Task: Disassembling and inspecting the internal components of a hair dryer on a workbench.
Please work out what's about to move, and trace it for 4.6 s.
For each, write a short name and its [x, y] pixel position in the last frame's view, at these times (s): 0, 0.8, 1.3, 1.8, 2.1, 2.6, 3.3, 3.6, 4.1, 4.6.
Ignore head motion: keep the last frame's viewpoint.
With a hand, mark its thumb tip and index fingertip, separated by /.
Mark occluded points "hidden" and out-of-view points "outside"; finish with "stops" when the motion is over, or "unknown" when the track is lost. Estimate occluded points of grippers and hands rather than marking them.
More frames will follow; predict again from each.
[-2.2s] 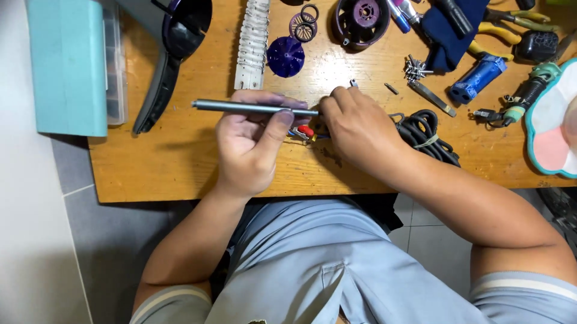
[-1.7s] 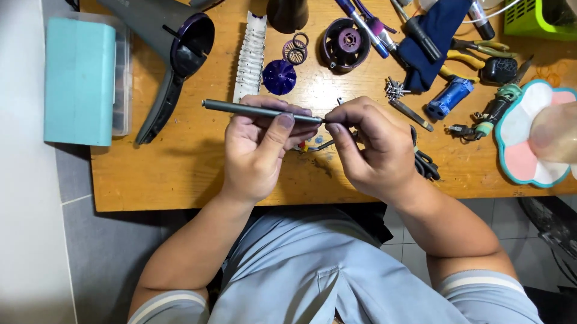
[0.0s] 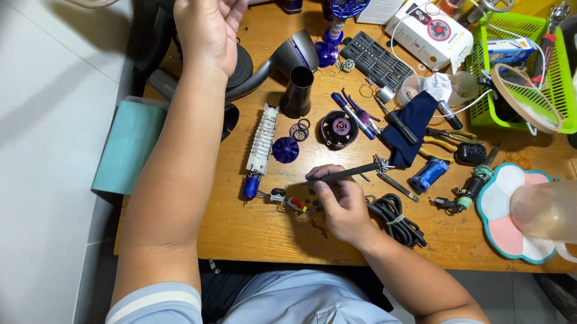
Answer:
gray pen-style screwdriver: [347, 173] [363, 193] [349, 184] [322, 177] [343, 172] [363, 162] [380, 173] [371, 162] [355, 175] [357, 169]
small screwdriver bit: hidden [302, 193] [298, 182] [277, 177] [293, 175] [313, 158] [314, 165] [310, 162] [304, 158] [307, 163]
white wired switch assembly with red button: [286, 201] [286, 201] [286, 201] [280, 191] [286, 192] [300, 164] stops
black rocker switch cap: [278, 192] [278, 192] [278, 192] [286, 186] [290, 182] [309, 160] [306, 166] [306, 164] [306, 165] [307, 170]
white heating element with blue motor: [261, 148] [261, 148] [261, 148] [254, 135] [260, 135] [268, 129] [270, 125] [272, 128] stops
coiled black power cord: [397, 221] [397, 221] [397, 221] [397, 221] [397, 221] [337, 193] [330, 197] [402, 201] [398, 196] [398, 196]
left hand: outside [283, 219]/[278, 206] [281, 221]/[272, 205] [275, 189]/[280, 189] [285, 188]/[289, 184] [300, 167]/[305, 174] [300, 173]/[307, 172] [299, 172]/[306, 174] [301, 174]/[310, 172] [302, 177]/[312, 178]
right hand: [318, 182]/[314, 175] [332, 196]/[331, 189] [324, 184]/[321, 177] [307, 180]/[299, 171] [329, 175]/[321, 164] [338, 163]/[336, 155] [352, 176]/[354, 168] [353, 163]/[353, 157] [333, 173]/[335, 169] [334, 169]/[335, 166]

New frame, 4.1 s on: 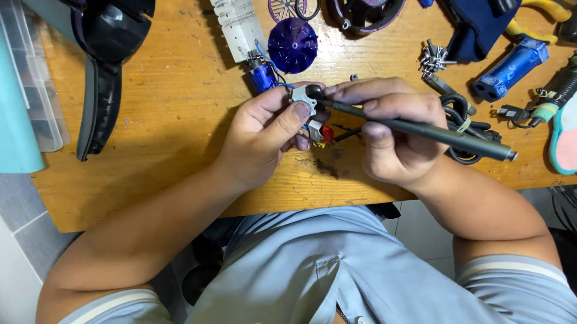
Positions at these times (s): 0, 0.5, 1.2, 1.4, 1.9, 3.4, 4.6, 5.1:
gray pen-style screwdriver: [419, 130] [423, 112] [418, 90] [420, 104] [430, 108] [369, 134] [384, 169] [375, 180]
small screwdriver bit: [317, 101] [322, 108] [322, 109] [322, 112] [323, 113] [342, 54] hidden hidden
white wired switch assembly with red button: [308, 110] [309, 113] [309, 116] [308, 117] [310, 116] [320, 126] [313, 113] [310, 112]
black rocker switch cap: [314, 92] [316, 99] [316, 100] [316, 101] [319, 102] [331, 119] [319, 127] [317, 124]
white heating element with blue motor: [240, 31] [241, 32] [245, 36] [246, 37] [244, 34] [225, 13] [249, 33] [250, 39]
left hand: [305, 108]/[319, 96] [308, 113]/[322, 105] [308, 114]/[324, 104] [307, 114]/[324, 103] [308, 115]/[327, 101] [314, 135]/[311, 124] [309, 133]/[316, 141] [307, 132]/[315, 137]
right hand: [374, 126]/[376, 112] [374, 115]/[374, 101] [383, 100]/[378, 91] [379, 107]/[378, 97] [390, 112]/[387, 98] [339, 119]/[346, 107] [353, 159]/[347, 143] [349, 167]/[345, 158]

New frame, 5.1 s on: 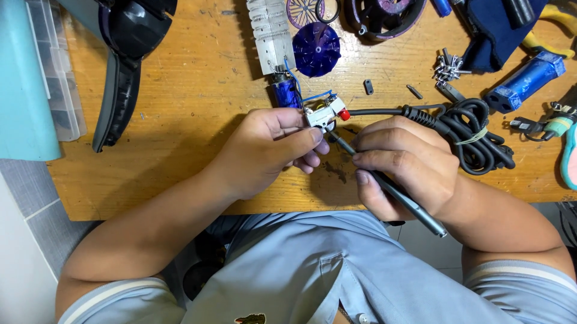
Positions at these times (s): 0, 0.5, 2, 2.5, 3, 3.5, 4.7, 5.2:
gray pen-style screwdriver: [386, 184] [380, 185] [377, 187] [380, 188] [374, 188] [365, 189] [376, 150] [375, 146]
black rocker switch cap: [330, 125] [328, 121] [325, 114] [325, 113] [323, 114] [324, 114] [330, 121] [333, 125]
white heating element with blue motor: [272, 40] [272, 38] [261, 4] [260, 6] [257, 6] [259, 11] [261, 13] [264, 31]
left hand: [319, 133]/[326, 138] [316, 120]/[325, 139] [313, 117]/[311, 138] [313, 118]/[311, 138] [313, 119]/[310, 139] [314, 118]/[312, 139] [319, 123]/[317, 142] [321, 127]/[321, 147]
right hand: [360, 170]/[357, 160] [354, 169]/[354, 160] [348, 178]/[336, 160] [351, 181]/[338, 161] [346, 179]/[335, 162] [340, 178]/[333, 164] [330, 144]/[346, 133] [333, 138]/[349, 134]

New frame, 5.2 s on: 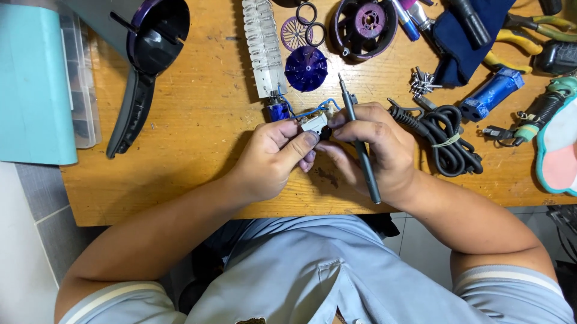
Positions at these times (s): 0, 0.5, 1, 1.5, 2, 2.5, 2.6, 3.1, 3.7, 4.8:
gray pen-style screwdriver: [361, 146] [363, 146] [370, 184] [370, 180] [363, 180] [387, 159] [386, 147] [441, 125] [443, 136] hidden
small screwdriver bit: [340, 77] [342, 79] [319, 134] [317, 135] [314, 136] [344, 98] [351, 90] hidden hidden hidden
black rocker switch cap: [325, 132] [324, 133] [323, 130] [322, 129] [319, 128] [318, 134] [320, 139] [320, 150] [317, 153] [309, 142]
white heating element with blue motor: [264, 52] [264, 59] [265, 64] [266, 70] stops
left hand: [315, 134]/[315, 152] [313, 134]/[314, 153] [311, 133]/[311, 153] [310, 134]/[310, 154] [310, 135]/[310, 154] [314, 146]/[318, 145] [319, 151]/[321, 144] [321, 157]/[320, 144] [318, 163]/[313, 148] [335, 166]/[320, 162]
right hand: [324, 140]/[337, 135] [333, 141]/[338, 133] [347, 173]/[339, 165] [344, 168]/[336, 159] [339, 171]/[334, 161] [364, 151]/[362, 143] [366, 142]/[361, 137] [414, 113]/[408, 102] [410, 123]/[412, 120] unknown

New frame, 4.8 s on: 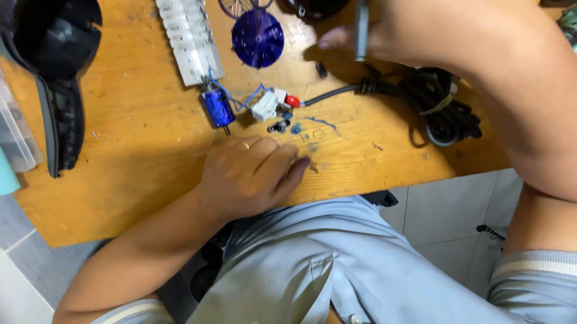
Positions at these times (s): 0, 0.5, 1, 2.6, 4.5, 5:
gray pen-style screwdriver: hidden hidden [435, 64] [461, 104] hidden hidden
black rocker switch cap: [279, 127] [279, 127] [279, 127] [301, 167] stops
flat metal tweezers: [412, 64] [412, 64] hidden [418, 74] hidden hidden
left hand: [306, 157]/[290, 153] [291, 148]/[286, 154] [263, 167]/[261, 156] [300, 168]/[282, 171] [299, 172]/[287, 164] [300, 169]/[286, 164]

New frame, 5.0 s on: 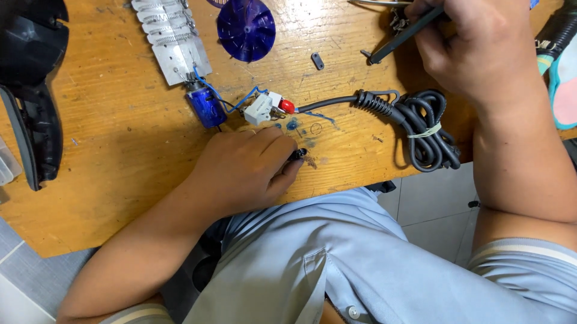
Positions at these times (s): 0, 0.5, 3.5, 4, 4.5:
white wired switch assembly with red button: [264, 108] [264, 108] [264, 108] [261, 107] [234, 130]
white heating element with blue motor: [174, 42] [174, 42] [174, 42] [177, 50] [181, 57]

